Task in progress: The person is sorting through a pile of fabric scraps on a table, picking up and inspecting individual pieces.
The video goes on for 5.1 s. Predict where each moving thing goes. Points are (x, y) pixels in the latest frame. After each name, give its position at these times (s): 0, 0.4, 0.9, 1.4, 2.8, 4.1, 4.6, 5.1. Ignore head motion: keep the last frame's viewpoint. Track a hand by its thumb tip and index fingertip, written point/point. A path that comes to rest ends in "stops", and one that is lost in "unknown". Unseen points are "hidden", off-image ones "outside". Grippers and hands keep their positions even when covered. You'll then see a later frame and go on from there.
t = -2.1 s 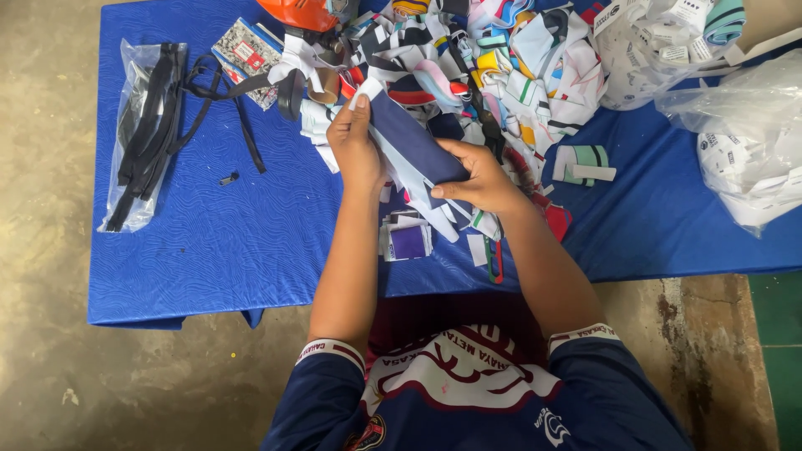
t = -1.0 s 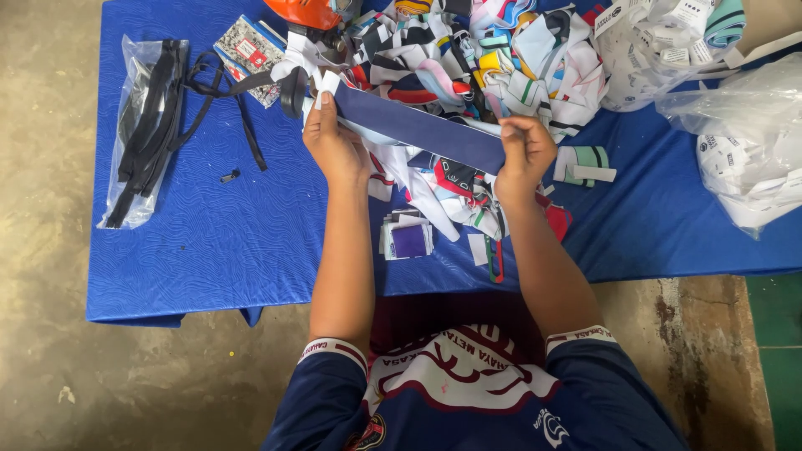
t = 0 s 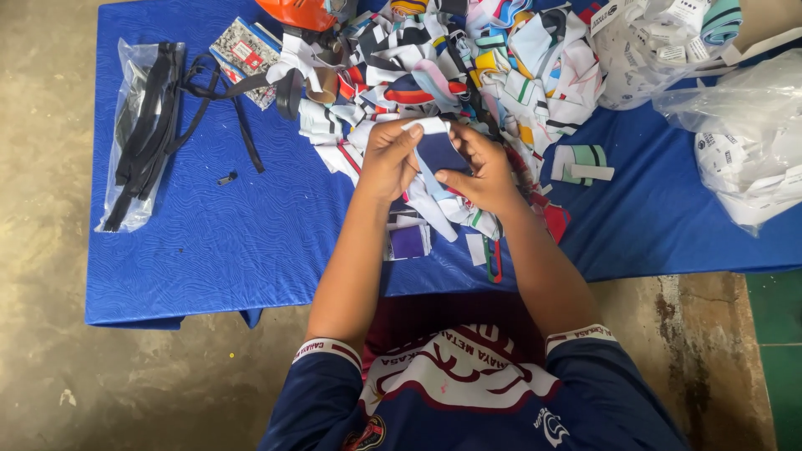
navy fabric strip with light blue edge: (437, 154) (426, 142) (401, 135) (393, 145) (405, 155) (405, 156) (411, 154) (471, 185)
left hand: (421, 132)/(433, 126) (394, 112)/(407, 107) (336, 92)/(352, 96) (300, 97)/(326, 89) (343, 87)/(361, 101) (348, 94)/(349, 80) (340, 94)/(348, 88) (394, 110)/(404, 98)
right hand: (433, 176)/(443, 126) (433, 180)/(444, 182) (456, 183)/(458, 180) (466, 139)/(465, 121) (435, 199)/(422, 140) (450, 213)/(428, 195) (458, 211)/(438, 189) (469, 193)/(454, 165)

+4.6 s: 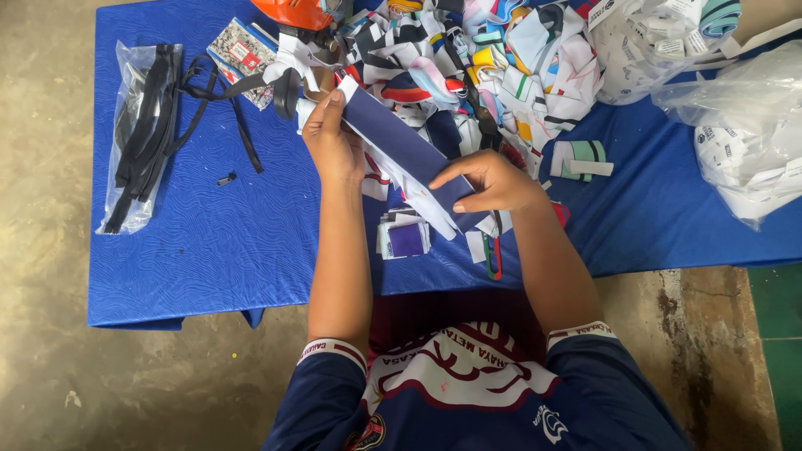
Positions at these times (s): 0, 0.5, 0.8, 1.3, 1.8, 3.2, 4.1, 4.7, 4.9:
navy fabric strip with light blue edge: (409, 153) (470, 182) (474, 175) (462, 172) (419, 148) (422, 148) (428, 151) stops
left hand: (337, 93)/(345, 88) (391, 108)/(401, 97) (447, 174)/(463, 125) (440, 145)/(455, 127) (401, 113)/(410, 99) (418, 118)/(427, 108) (435, 124)/(444, 119) (434, 126)/(441, 117) (429, 124)/(436, 117)
right hand: (456, 209)/(436, 187) (468, 191)/(452, 163) (471, 184)/(458, 151) (467, 189)/(451, 160) (456, 199)/(442, 180) (441, 182)/(437, 144) (438, 182)/(439, 172) (440, 176)/(445, 177) (435, 164)/(446, 164)

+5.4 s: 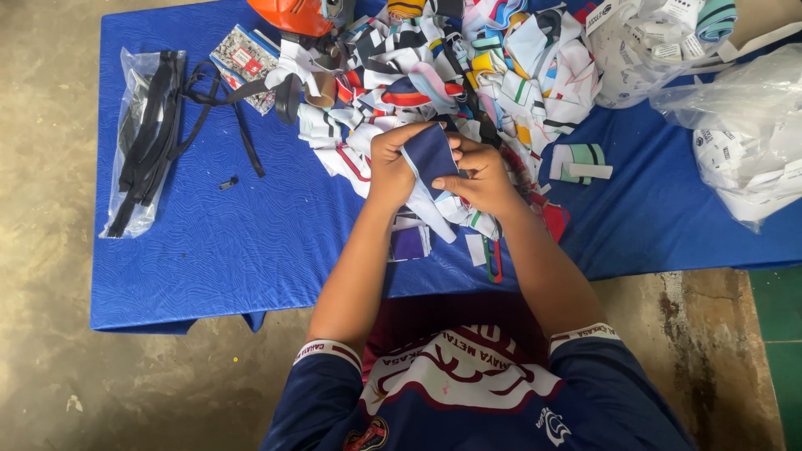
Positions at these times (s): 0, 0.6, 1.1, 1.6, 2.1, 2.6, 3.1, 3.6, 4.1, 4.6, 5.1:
navy fabric strip with light blue edge: (430, 157) (433, 160) (434, 161) (430, 160) (423, 155) (422, 143) (447, 157) (462, 144) (483, 134) (478, 136) (467, 135)
left hand: (434, 133)/(441, 128) (442, 143)/(449, 135) (445, 143)/(450, 135) (443, 143)/(451, 136) (422, 128)/(428, 117) (405, 109)/(419, 113) (434, 134)/(430, 119) (444, 151)/(444, 124) (446, 143)/(449, 142) (457, 145)/(460, 142) (456, 147)/(459, 142)
right hand: (432, 180)/(439, 179) (428, 187)/(435, 173) (428, 190)/(433, 178) (426, 194)/(429, 184) (442, 193)/(451, 192) (441, 174)/(454, 181) (464, 180)/(471, 182) (490, 158)/(481, 160) (496, 137)/(484, 142) (490, 136)/(480, 141) (475, 138)/(463, 140)

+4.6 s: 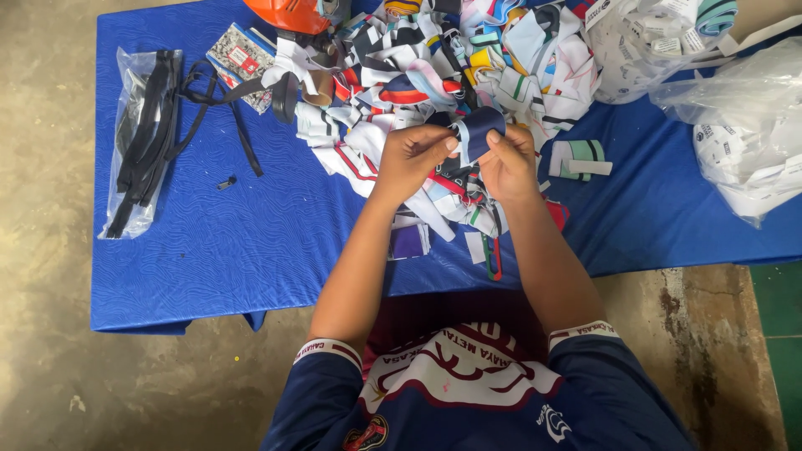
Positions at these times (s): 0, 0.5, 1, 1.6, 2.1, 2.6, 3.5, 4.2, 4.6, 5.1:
navy fabric strip with light blue edge: (477, 133) (466, 132) (463, 132) (464, 133) (463, 134) (460, 136) (463, 135) (467, 134) (461, 128) (462, 128)
left hand: (457, 143)/(459, 139) (455, 144)/(459, 139) (453, 139)/(455, 143) (450, 140)/(448, 147) (448, 136)/(447, 148) (436, 128)/(441, 140) (445, 130)/(446, 147) (450, 140)/(450, 155) (437, 127)/(445, 135) (439, 129)/(447, 135)
right hand: (490, 133)/(480, 138) (474, 135)/(463, 137) (471, 137)/(460, 136) (472, 136)/(461, 133) (472, 134)/(460, 131) (470, 134)/(459, 133) (471, 133)/(461, 139) (476, 130)/(463, 128) (470, 128)/(458, 121) (469, 127)/(457, 122)

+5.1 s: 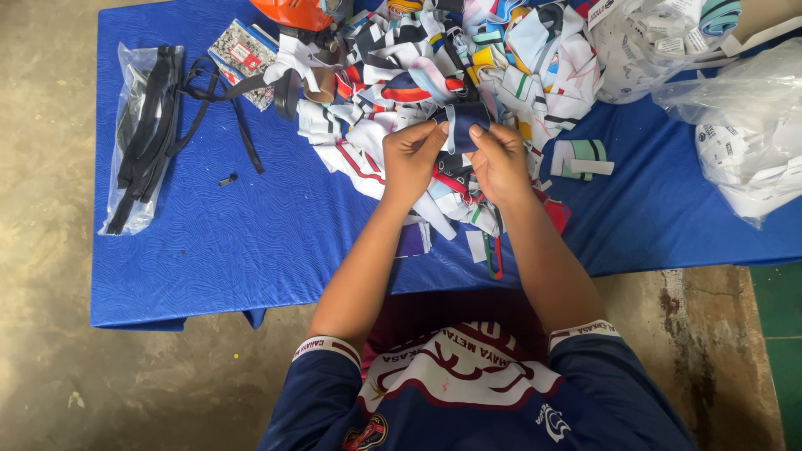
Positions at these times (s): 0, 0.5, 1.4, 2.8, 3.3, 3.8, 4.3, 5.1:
navy fabric strip with light blue edge: (465, 127) (465, 128) (452, 137) (464, 168) (460, 163) (461, 163) (464, 159) (457, 158)
left hand: (442, 128)/(450, 134) (442, 128)/(451, 134) (448, 133)/(454, 133) (440, 166)/(471, 132) (432, 159)/(458, 119) (450, 162)/(466, 127) (457, 175)/(466, 126) (448, 146)/(455, 122)
right hand: (472, 126)/(460, 120) (471, 129)/(461, 122) (469, 155)/(482, 101) (461, 161)/(444, 158) (456, 164)/(444, 167) (463, 161)/(447, 162) (471, 157)/(450, 149) (462, 163)/(444, 157)

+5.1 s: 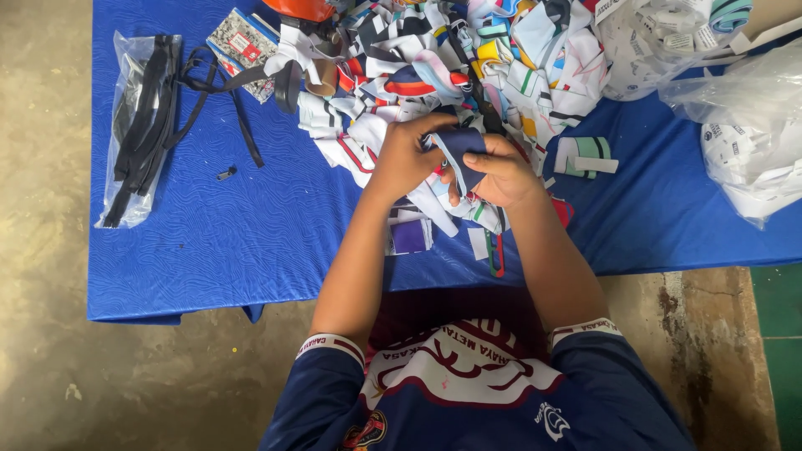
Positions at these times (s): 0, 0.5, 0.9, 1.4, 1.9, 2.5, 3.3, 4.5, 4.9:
navy fabric strip with light blue edge: (460, 154) (462, 169) (466, 164) (440, 135) (440, 125) (454, 130) (458, 140) (400, 231) (404, 221)
long white fabric strip: (426, 202) (426, 202) (426, 202) (426, 202) (426, 202) (426, 202) (426, 202) (403, 170) (411, 185)
left hand: (451, 141)/(458, 118) (461, 166)/(469, 150) (444, 152)/(462, 139) (426, 119)/(435, 105) (437, 118)/(437, 111) (449, 128)/(450, 115) (443, 153)/(443, 105) (384, 99)/(397, 93) (399, 103)/(410, 98)
right hand: (465, 160)/(446, 153) (465, 168)/(460, 182) (468, 156)/(455, 171) (449, 151)/(443, 164) (445, 141)/(447, 146) (470, 141)/(460, 120) (458, 136)/(452, 124) (395, 234)/(387, 223) (398, 200)/(396, 194)

